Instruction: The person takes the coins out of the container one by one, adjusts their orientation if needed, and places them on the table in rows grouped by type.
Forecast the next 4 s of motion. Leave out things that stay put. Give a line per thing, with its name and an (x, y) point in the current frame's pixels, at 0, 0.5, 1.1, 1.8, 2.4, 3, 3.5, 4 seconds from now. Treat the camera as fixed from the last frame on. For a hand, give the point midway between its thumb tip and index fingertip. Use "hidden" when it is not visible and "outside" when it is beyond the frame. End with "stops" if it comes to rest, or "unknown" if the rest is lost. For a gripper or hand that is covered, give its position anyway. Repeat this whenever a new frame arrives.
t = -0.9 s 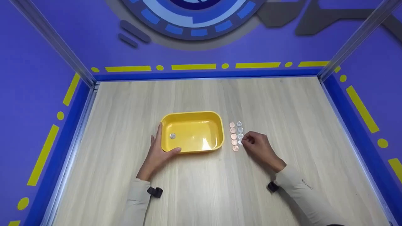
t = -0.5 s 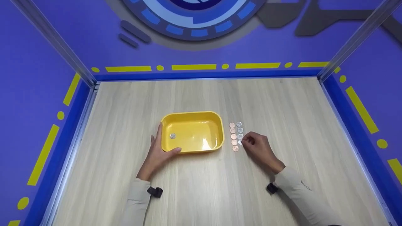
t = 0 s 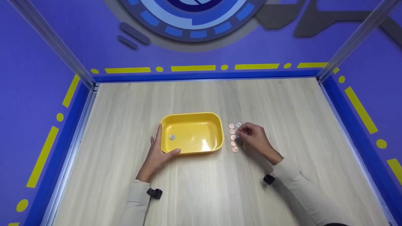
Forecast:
right hand: (239, 135) (217, 127) (204, 127) (194, 130) (186, 134) (180, 136) (175, 137) (175, 138)

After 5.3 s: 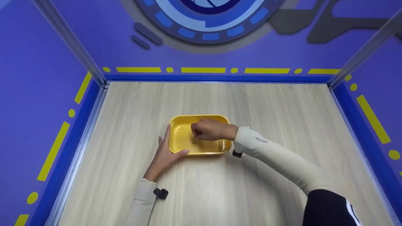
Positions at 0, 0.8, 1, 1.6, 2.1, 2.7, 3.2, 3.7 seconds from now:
silver coin: hidden (215, 137) (219, 138) (231, 143) (241, 147) (249, 153) stops
right hand: (198, 140) (219, 140) (222, 140) (235, 145) (245, 149) (252, 154) stops

